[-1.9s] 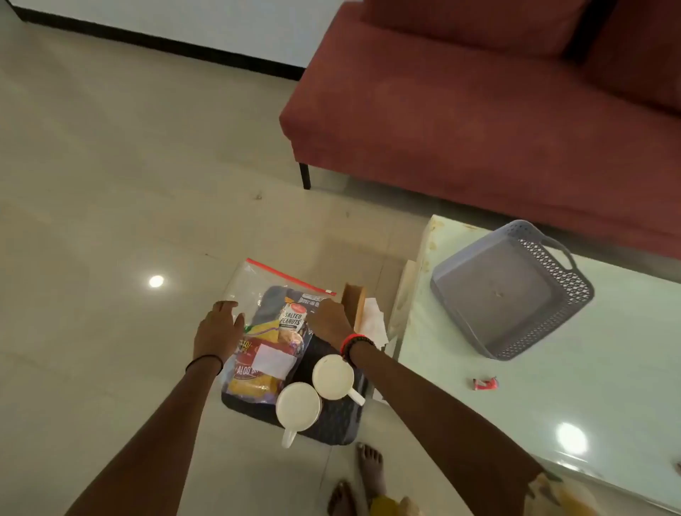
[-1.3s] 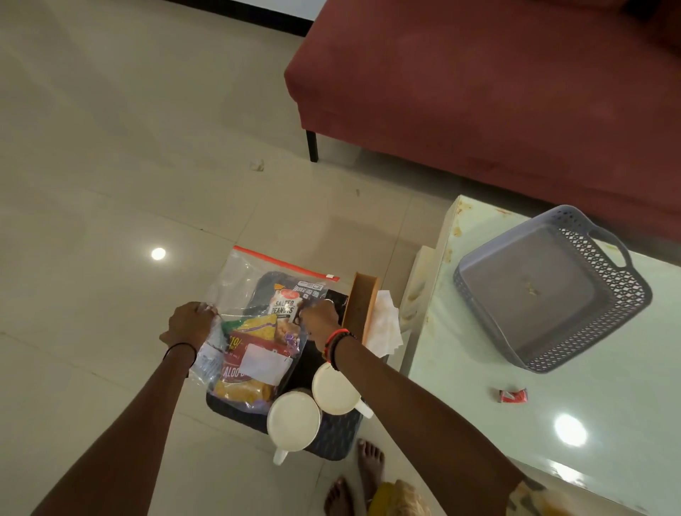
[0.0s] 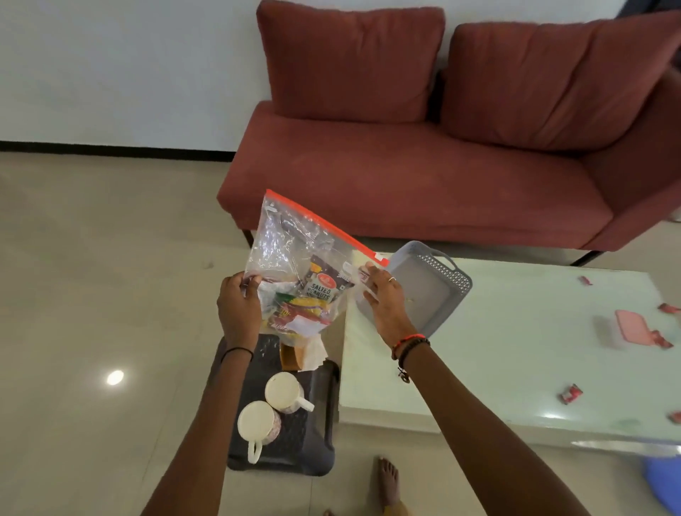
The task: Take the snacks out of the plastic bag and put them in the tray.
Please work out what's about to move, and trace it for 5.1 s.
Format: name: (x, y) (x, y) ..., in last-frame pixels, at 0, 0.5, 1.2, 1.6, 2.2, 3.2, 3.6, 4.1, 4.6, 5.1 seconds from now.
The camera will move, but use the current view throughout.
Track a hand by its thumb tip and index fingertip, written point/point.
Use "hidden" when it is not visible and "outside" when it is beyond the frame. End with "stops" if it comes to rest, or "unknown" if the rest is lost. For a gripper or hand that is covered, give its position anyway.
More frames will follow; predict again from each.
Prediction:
clear zip bag with red seal: (306, 271) (400, 266) (452, 266) (479, 263) (484, 263) (495, 256) (496, 259) (463, 276) (440, 267) (426, 253)
salted peanuts packet: (321, 283) (414, 275) (466, 276) hidden hidden hidden hidden hidden hidden hidden
green and yellow snack packet: (301, 301) (405, 291) hidden hidden hidden hidden hidden hidden hidden hidden
white and red snack packet: (271, 295) (375, 287) hidden hidden hidden hidden hidden hidden hidden hidden
red and yellow aloo bhujia packet: (298, 319) (405, 306) hidden hidden hidden hidden hidden hidden hidden hidden
left hand: (260, 276)/(254, 277) (361, 271)/(353, 273) (412, 268)/(407, 271) (497, 238)/(490, 230) (496, 232)/(484, 234) (462, 244)/(460, 247) (487, 242)/(480, 255) (463, 239)/(458, 254) (430, 237)/(425, 241) (415, 219)/(413, 224)
right hand: (371, 266)/(367, 267) (462, 257)/(454, 252) (490, 246)/(491, 241) (501, 242)/(492, 242) (512, 234)/(506, 237) (534, 214)/(538, 209) (533, 213)/(536, 209) (495, 249)/(476, 244) (450, 265)/(435, 264) (427, 254)/(415, 250)

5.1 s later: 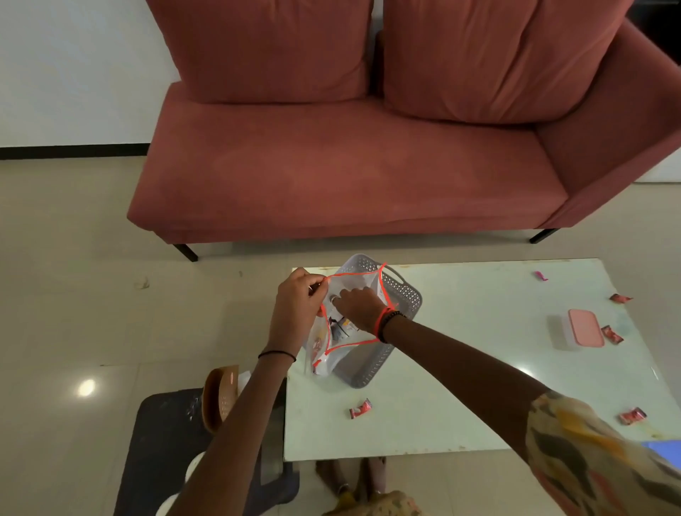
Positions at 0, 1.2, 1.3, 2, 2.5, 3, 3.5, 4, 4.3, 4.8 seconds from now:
clear zip bag with red seal: (340, 319) (308, 268) (308, 268) (325, 277) (360, 295) (361, 299) (328, 284) (314, 276) (315, 275) (311, 283)
green and yellow snack packet: hidden (315, 263) (315, 263) (326, 273) (365, 276) (353, 319) (361, 258) (404, 280) (395, 286) (393, 280)
white and red snack packet: hidden (299, 282) (299, 283) (311, 297) (315, 298) (318, 299) (321, 300) (311, 291) (317, 289) (310, 296)
red and yellow aloo bhujia packet: hidden hidden hidden hidden hidden hidden (337, 289) (326, 272) (331, 271) (325, 277)
left hand: (324, 279)/(324, 281) (283, 241)/(283, 242) (284, 243)/(283, 242) (305, 255)/(306, 256) (346, 267)/(347, 267) (345, 269)/(344, 269) (307, 254)/(307, 257) (292, 248)/(289, 247) (293, 249)/(289, 247) (292, 259)/(287, 256)
right hand: (352, 302)/(340, 295) (368, 263)/(373, 265) (368, 261)/(371, 263) (353, 221)/(360, 226) (359, 300)/(353, 300) (354, 299)/(350, 303) (377, 255)/(391, 261) (412, 279)/(414, 277) (407, 285)/(407, 280) (406, 278)/(405, 273)

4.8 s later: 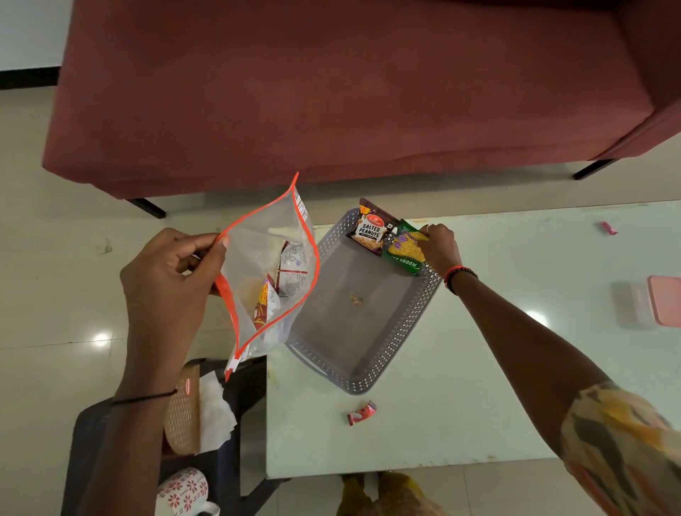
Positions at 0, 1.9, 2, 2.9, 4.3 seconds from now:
clear zip bag with red seal: (266, 279) (341, 349) (331, 346) (223, 316) (202, 312)
white and red snack packet: (266, 303) hidden (308, 389) (387, 217) (359, 246)
red and yellow aloo bhujia packet: (292, 267) (360, 332) (347, 328) (264, 304) (233, 295)
left hand: (224, 241)/(221, 232) (294, 301)/(289, 291) (283, 301)/(278, 291) (169, 281)/(168, 273) (150, 289)/(153, 280)

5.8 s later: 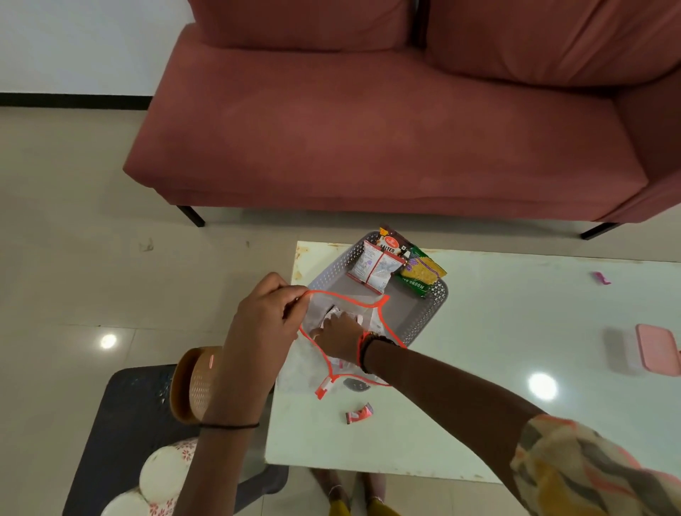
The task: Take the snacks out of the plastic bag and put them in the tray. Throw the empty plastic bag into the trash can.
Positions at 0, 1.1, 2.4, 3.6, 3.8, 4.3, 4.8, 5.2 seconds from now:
clear zip bag with red seal: (340, 338) (306, 309) (305, 288) (383, 390) (381, 400) (445, 505) outside outside
red and yellow aloo bhujia packet: (332, 317) (370, 169) (410, 286) stops
left hand: (307, 300)/(305, 293) (266, 265)/(267, 261) (272, 252)/(276, 245) (390, 399)/(395, 403) (385, 408)/(375, 411) (473, 503)/(431, 462) outside (677, 504)/outside
right hand: (328, 339)/(326, 331) (401, 181)/(391, 175) (416, 259)/(417, 247) (393, 356)/(383, 335) (418, 378)/(433, 345) outside/(452, 464) outside/(618, 513) outside

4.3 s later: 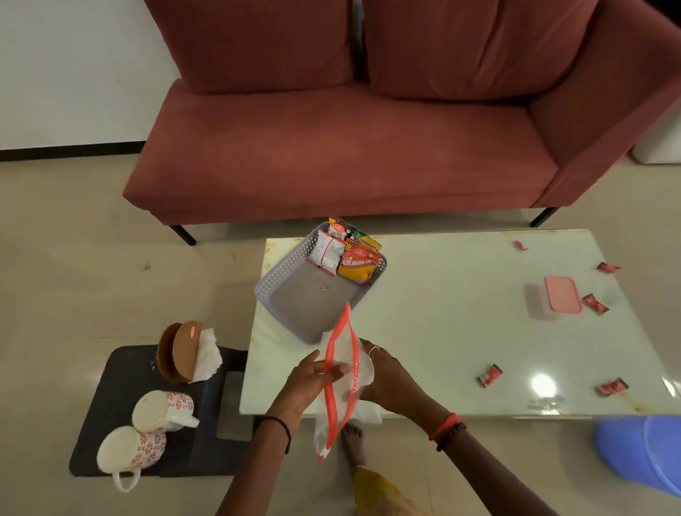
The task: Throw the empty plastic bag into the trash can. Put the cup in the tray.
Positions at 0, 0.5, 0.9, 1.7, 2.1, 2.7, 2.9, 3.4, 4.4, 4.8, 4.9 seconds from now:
clear zip bag with red seal: (343, 378) (443, 388) (646, 425) (677, 420) (660, 424) (660, 424) (660, 424) hidden hidden hidden hidden
white floral mug: (130, 450) (130, 450) (130, 450) (130, 450) (130, 450) (130, 450) (130, 450) (130, 450) (120, 438) (136, 442) (137, 441)
left hand: (342, 352)/(327, 346) (422, 354)/(405, 376) (508, 353)/(508, 363) (615, 326)/(625, 331) (611, 328)/(622, 333) (534, 321)/(541, 324) (464, 333)/(469, 333) (298, 365)/(306, 361) (143, 431)/(95, 426) (147, 445)/(105, 434) (147, 444)/(104, 435)
right hand: (330, 378)/(336, 338) (453, 388)/(469, 367) (666, 422)/outside outside outside (639, 373)/(631, 365) (571, 335)/(563, 326) (399, 324)/(391, 315) (165, 398)/(169, 377) (146, 426)/(135, 382) (146, 425)/(134, 385)

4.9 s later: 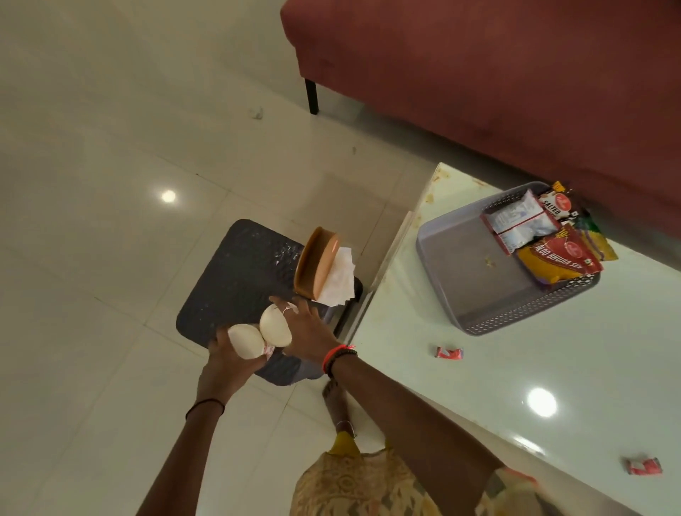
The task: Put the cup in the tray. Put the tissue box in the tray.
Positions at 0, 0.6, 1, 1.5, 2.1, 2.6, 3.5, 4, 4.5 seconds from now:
white floral mug: (249, 342) (263, 357) (416, 286) (518, 240) (513, 231) (519, 225) (504, 230) stops
white floral mug: (277, 326) (327, 338) (458, 306) (530, 275) (522, 280) (523, 267) (529, 266) stops
left hand: (270, 366)/(230, 329) (288, 386)/(245, 336) (417, 315)/(393, 257) (509, 268)/(497, 219) (510, 255)/(497, 215) (523, 249)/(504, 207) (403, 236)/(388, 220) (327, 284)/(290, 261) (312, 279)/(289, 261)
right hand: (279, 349)/(276, 297) (309, 363)/(337, 311) (440, 319)/(486, 290) (511, 278)/(557, 269) (508, 279)/(550, 275) (503, 267)/(548, 268) (469, 245)/(498, 231) (342, 249)/(308, 222) (331, 251)/(307, 233)

